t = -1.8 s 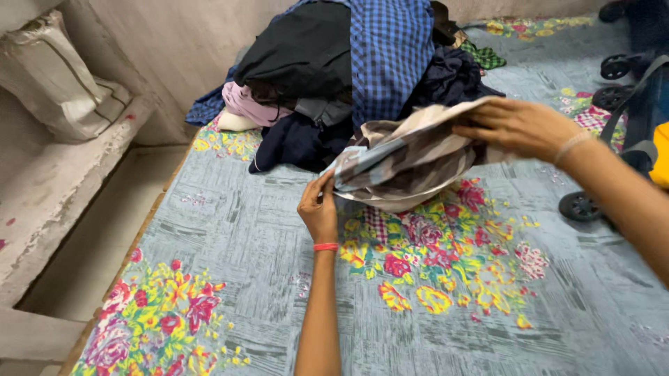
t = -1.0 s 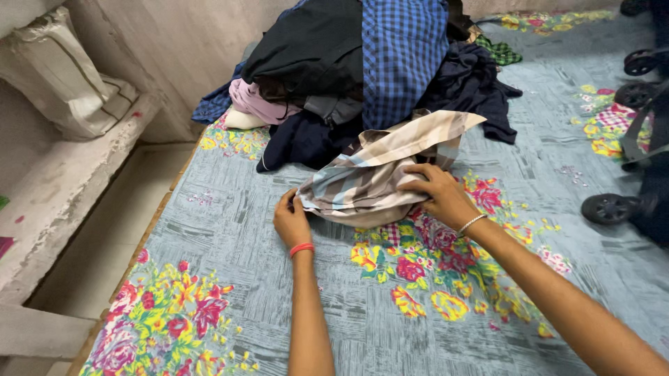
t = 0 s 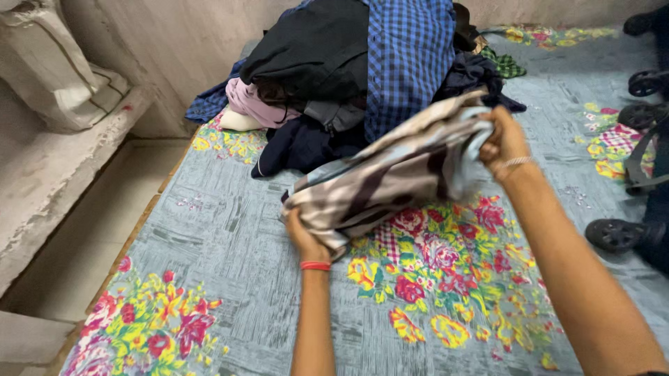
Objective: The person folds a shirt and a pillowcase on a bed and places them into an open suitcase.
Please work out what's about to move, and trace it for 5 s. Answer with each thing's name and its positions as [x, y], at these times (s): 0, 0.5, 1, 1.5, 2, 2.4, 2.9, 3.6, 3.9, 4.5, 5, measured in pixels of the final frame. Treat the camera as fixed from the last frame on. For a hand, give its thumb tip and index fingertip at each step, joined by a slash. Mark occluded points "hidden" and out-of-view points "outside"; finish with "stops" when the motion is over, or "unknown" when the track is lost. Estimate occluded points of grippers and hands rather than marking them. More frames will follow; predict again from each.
geometric-patterned pillowcase: [389, 172] [387, 179] [392, 188] [448, 168] [473, 64] [462, 197] [452, 223] [451, 146] [493, 94] [480, 259] [465, 254]
left hand: [297, 211]/[304, 205] [294, 203]/[292, 195] [288, 224]/[286, 242] [302, 144]/[314, 147] outside/[324, 10] [352, 233]/[353, 238] [349, 281]/[340, 292] [318, 104]/[314, 100] [318, 89]/[321, 75] [333, 295]/[334, 309] [368, 212]/[361, 199]
right hand: [490, 116]/[483, 122] [457, 154]/[468, 174] [494, 194]/[488, 202] outside/[668, 88] outside outside/[663, 199] [603, 279]/[609, 275] [629, 84]/[630, 83] outside outside [534, 204]/[524, 177]

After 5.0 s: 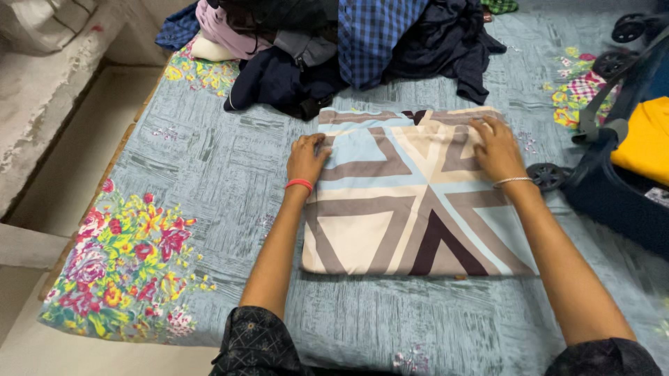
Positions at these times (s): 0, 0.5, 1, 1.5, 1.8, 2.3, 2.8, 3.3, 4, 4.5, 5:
geometric-patterned pillowcase: [416, 193] [415, 195] [422, 199] [423, 191] [419, 196] [406, 178] [405, 170] [394, 178] [407, 167] [406, 161] [410, 182]
left hand: [327, 152]/[323, 140] [332, 199]/[337, 182] [316, 142]/[312, 148] [321, 115]/[316, 116] [322, 120]/[316, 115] [310, 115]/[298, 110] [371, 168]/[359, 141] [366, 175]/[350, 151] [367, 254]/[367, 212] [304, 227]/[310, 214] [290, 175]/[294, 178]
right hand: [479, 150]/[474, 124] [460, 156]/[452, 141] [509, 144]/[514, 133] [503, 112]/[505, 115] [496, 127]/[501, 123] [484, 97]/[491, 94] [398, 169]/[406, 140] [394, 190]/[411, 159] [425, 240]/[424, 196] [513, 215]/[496, 200] [512, 147]/[512, 140]

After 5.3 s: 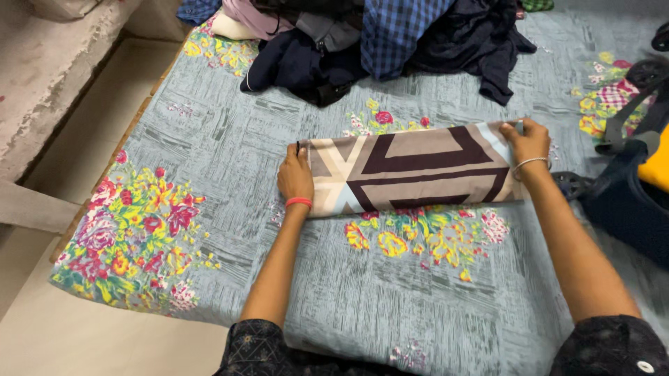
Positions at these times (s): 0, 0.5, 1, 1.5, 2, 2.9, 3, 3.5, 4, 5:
geometric-patterned pillowcase: [410, 169] [408, 168] [414, 164] [412, 166] [411, 159] [408, 167] [412, 166] [414, 169] [418, 119] [415, 144]
left hand: [302, 151]/[297, 149] [303, 144]/[300, 144] [332, 159]/[316, 137] [382, 182]/[368, 151] [372, 180]/[365, 147] [348, 157]/[334, 134] [344, 154]/[327, 134] [326, 145]/[324, 135] [317, 156]/[326, 146] [367, 148]/[350, 120]
right hand: [503, 127]/[508, 129] [500, 124]/[511, 129] [509, 139]/[519, 140] [505, 152]/[520, 154] [360, 188]/[358, 155] [454, 141]/[467, 116] [460, 142]/[474, 119] [479, 144]/[476, 123] [535, 134]/[529, 135] [478, 130]/[496, 109]

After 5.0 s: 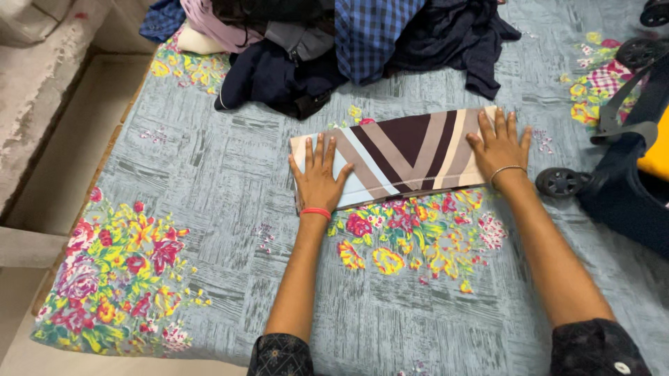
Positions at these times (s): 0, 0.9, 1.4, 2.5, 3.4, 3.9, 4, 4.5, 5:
geometric-patterned pillowcase: [402, 157] [403, 160] [403, 163] [414, 165] [403, 166] [406, 164] [403, 165] [409, 161] [563, 131]
left hand: [353, 167]/[332, 138] [314, 170]/[293, 151] [300, 168]/[302, 160] [398, 153]/[379, 129] [394, 158]/[366, 132] [392, 162]/[364, 134] [391, 162]/[364, 134] [366, 168]/[341, 148] [485, 118]/[470, 91]
right hand: [467, 137]/[484, 113] [453, 142]/[477, 113] [383, 140]/[378, 127] [452, 167]/[461, 135] [415, 142]/[435, 113] [418, 166]/[440, 131] [421, 175]/[441, 141] [450, 159]/[464, 143] [652, 141]/[634, 124]

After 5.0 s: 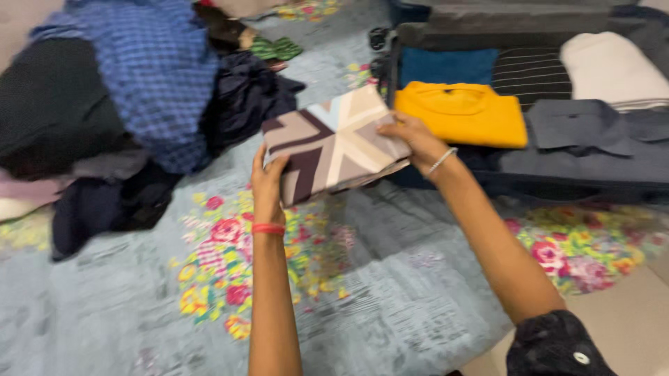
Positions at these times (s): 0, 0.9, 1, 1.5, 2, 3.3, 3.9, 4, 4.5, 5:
geometric-patterned pillowcase: [337, 144] [457, 93] [454, 88] [439, 89] [448, 94] [446, 153] [441, 157] [441, 158] [449, 161] [441, 159]
left hand: [283, 158]/[268, 142] [432, 89]/[426, 78] [440, 91]/[435, 81] [412, 99]/[430, 90] [421, 95]/[434, 88] [417, 163]/[415, 139] [418, 157]/[404, 146] [415, 157]/[412, 144] [419, 156]/[420, 155] [420, 154]/[430, 150]
right hand: [379, 130]/[372, 121] [496, 90]/[505, 68] [483, 80]/[493, 58] [441, 108]/[436, 91] [483, 94]/[490, 84] [465, 151]/[484, 159] [465, 148]/[477, 160] [463, 155]/[480, 164] [457, 169]/[486, 174] [469, 170]/[471, 166]

